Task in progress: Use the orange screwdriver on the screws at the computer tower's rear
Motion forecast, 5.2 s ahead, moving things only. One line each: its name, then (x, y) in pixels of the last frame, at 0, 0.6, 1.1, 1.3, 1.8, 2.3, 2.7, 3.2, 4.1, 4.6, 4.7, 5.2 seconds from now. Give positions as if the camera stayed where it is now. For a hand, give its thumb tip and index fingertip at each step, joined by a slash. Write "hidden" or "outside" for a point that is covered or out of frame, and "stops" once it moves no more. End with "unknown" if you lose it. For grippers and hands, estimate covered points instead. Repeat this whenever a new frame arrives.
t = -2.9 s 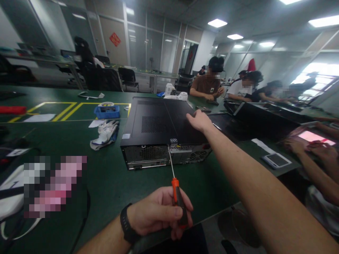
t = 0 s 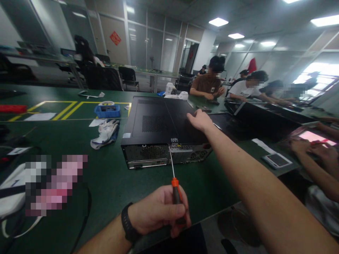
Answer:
left hand: (182, 210)/(186, 208) (179, 211)/(181, 209) (180, 213)/(185, 210) (181, 211)/(183, 209) (181, 214)/(183, 210) (180, 216)/(190, 210) (180, 218)/(183, 213) (182, 214)/(192, 211) (181, 218)/(185, 217) (181, 221)/(183, 217) (180, 220)/(184, 216) (179, 221)/(183, 218)

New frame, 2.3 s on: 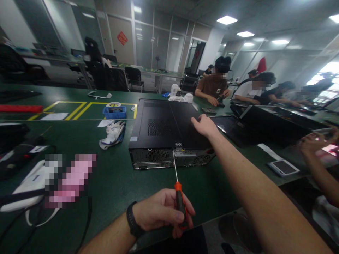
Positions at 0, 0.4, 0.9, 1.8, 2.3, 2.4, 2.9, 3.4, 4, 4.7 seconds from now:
left hand: (182, 219)/(192, 213) (182, 221)/(185, 216) (185, 217)/(194, 214) (184, 221)/(187, 219) (183, 224)/(185, 219) (183, 222)/(186, 218) (181, 224)/(186, 221) (181, 221)/(187, 219) (179, 218)/(183, 217) (178, 211)/(186, 211)
right hand: (192, 118)/(198, 119) (192, 118)/(198, 119) (192, 118)/(198, 120) (192, 119)/(198, 120) (192, 119)/(198, 120) (192, 119)/(198, 120) (192, 119)/(198, 120) (192, 119)/(198, 120) (192, 119)/(198, 120) (200, 114)/(203, 113)

